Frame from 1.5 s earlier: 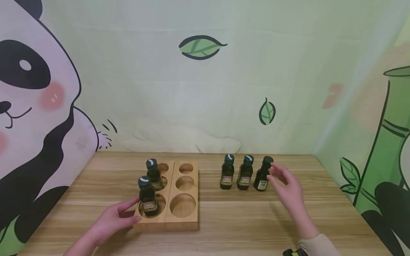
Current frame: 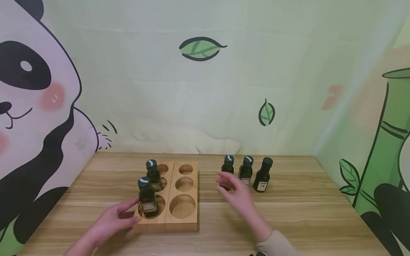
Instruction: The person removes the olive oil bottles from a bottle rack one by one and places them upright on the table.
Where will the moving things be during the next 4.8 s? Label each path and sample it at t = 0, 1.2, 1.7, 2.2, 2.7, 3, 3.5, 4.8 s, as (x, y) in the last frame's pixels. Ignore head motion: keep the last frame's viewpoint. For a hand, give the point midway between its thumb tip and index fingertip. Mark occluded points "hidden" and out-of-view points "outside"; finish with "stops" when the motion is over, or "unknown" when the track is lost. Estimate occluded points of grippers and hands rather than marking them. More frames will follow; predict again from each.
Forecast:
small dark green olive oil bottle: (148, 198) (148, 198) (148, 198) (148, 198) (148, 198) (147, 197) (147, 197) (172, 187)
right hand: (214, 176) (168, 182) (158, 180) (151, 178) (147, 177) (146, 177) (146, 178) (173, 167)

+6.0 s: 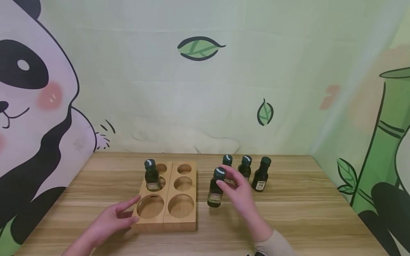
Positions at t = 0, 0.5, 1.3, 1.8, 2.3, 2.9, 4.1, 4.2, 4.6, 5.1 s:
small dark green olive oil bottle: (216, 188) (224, 191) (229, 193) stops
right hand: (215, 170) (222, 172) (225, 175) (225, 176) (225, 176) (228, 175) (209, 168) (205, 169) (186, 173) (170, 175)

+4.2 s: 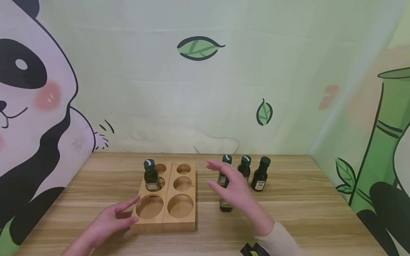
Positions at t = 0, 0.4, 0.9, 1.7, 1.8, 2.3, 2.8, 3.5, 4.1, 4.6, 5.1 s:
small dark green olive oil bottle: (151, 176) (151, 176) (151, 176) (151, 176) (151, 176) (151, 176) (151, 176) (151, 176) (153, 176) (155, 171) (160, 174)
right hand: (205, 169) (186, 173) (169, 175) (159, 163) (158, 162) (155, 161) (150, 160) (150, 160) (152, 160) (154, 154) (159, 156)

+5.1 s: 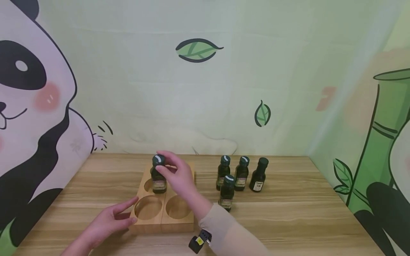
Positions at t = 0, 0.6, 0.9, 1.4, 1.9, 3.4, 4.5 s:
small dark green olive oil bottle: (159, 175) (169, 181) (177, 186) (194, 191) (211, 197) (247, 195) hidden
right hand: (158, 157) (169, 162) (176, 165) (193, 171) (210, 176) (244, 175) unknown

